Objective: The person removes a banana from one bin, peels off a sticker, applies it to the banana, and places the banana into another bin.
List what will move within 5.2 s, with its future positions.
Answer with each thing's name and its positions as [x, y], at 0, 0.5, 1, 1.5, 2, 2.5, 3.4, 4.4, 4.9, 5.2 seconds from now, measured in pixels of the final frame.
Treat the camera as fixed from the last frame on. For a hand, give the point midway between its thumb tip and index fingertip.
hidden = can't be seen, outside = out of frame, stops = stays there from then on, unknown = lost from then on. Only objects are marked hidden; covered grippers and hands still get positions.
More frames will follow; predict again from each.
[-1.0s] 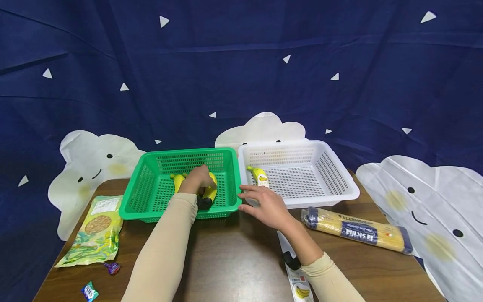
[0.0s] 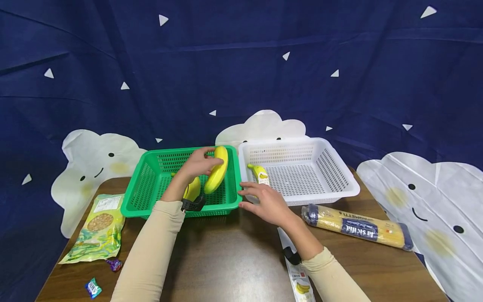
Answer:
yellow banana with green tip: [217, 171] [213, 190] [228, 244] [240, 258] [244, 256] [251, 254] [257, 256] stops
left hand: [230, 155] [227, 172] [240, 223] [252, 240] [257, 235] [262, 233] [265, 234] [265, 240] stops
right hand: [248, 197] [248, 197] [249, 196] [250, 195] [250, 195] [251, 195] [251, 195] [290, 231] [296, 247] [297, 243]

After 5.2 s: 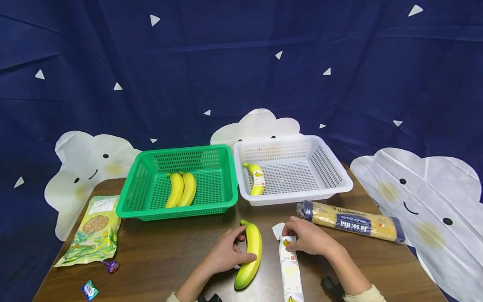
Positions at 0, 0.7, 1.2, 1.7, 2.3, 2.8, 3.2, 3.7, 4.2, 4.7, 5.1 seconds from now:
banana label sticker: [288, 250] [289, 246] [289, 245] [289, 244] [284, 240] [275, 238] [267, 240] [259, 243] [256, 243] stops
right hand: [293, 239] [296, 236] [296, 234] [296, 233] [293, 228] [286, 226] [278, 229] [271, 232] [268, 231] [271, 237] [271, 238]

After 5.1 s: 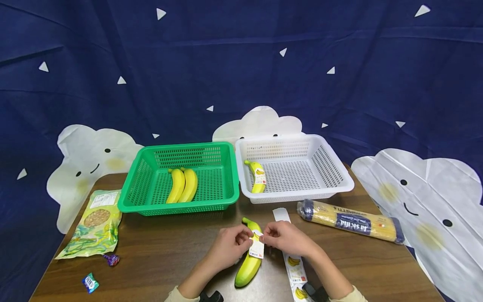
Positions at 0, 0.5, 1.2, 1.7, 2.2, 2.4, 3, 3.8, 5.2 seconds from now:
left hand: [261, 235] [263, 237] [264, 238] [265, 240] [264, 241] [264, 241] [264, 241] [262, 244] [261, 247]
right hand: [272, 236] [272, 237] [273, 236] [272, 243] [271, 241] [270, 243] [270, 245] stops

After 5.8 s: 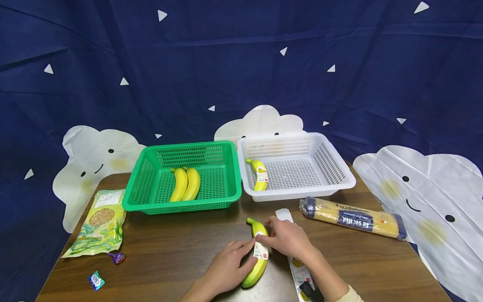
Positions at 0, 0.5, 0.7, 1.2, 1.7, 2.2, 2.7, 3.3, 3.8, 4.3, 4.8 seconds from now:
yellow banana with green tip: [260, 253] [262, 254] [263, 255] [266, 254] [276, 249] [285, 226] [289, 183] [283, 158] [279, 158] [278, 165] [274, 170]
banana label sticker: [261, 246] [263, 247] [264, 247] [267, 246] [276, 242] [287, 218] [292, 177] [286, 153] [281, 154] [279, 161] [277, 166]
left hand: [265, 244] [258, 219] [255, 198] [260, 191] stops
right hand: [269, 229] [269, 228] [269, 230] [272, 229] [280, 224] [289, 202] [295, 165] [291, 146] [285, 150] [285, 156] [282, 160]

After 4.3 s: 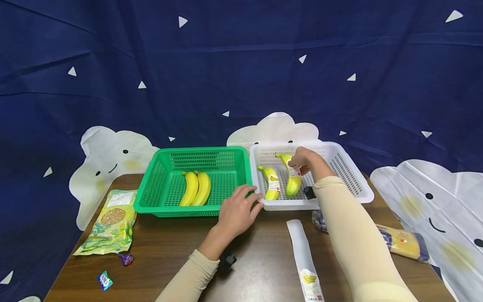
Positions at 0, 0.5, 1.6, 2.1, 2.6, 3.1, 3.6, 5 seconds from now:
yellow banana with green tip: [294, 174] [290, 180] stops
banana label sticker: [294, 169] [290, 175] [286, 179] stops
left hand: [271, 198] [271, 197] [271, 197] [272, 197] [271, 197] [261, 187] [254, 186] [220, 171]
right hand: [298, 164] [295, 168] [293, 174] [291, 159] [287, 166] [272, 184] [263, 185] [262, 187]

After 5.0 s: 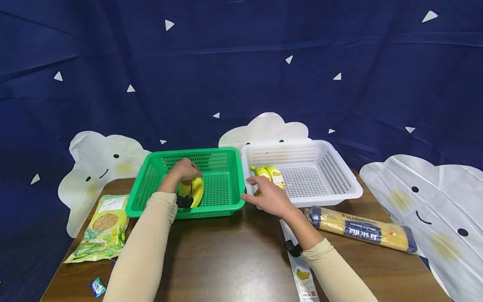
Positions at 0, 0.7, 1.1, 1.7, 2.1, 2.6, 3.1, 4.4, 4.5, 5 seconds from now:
yellow banana: [198, 190] [201, 190] [203, 189] [204, 188] [206, 179] [210, 178] [226, 221] [248, 262] [250, 263] [254, 262]
left hand: [212, 172] [211, 181] [214, 183] [216, 180] [220, 164] [224, 160] [240, 201] [262, 241] stops

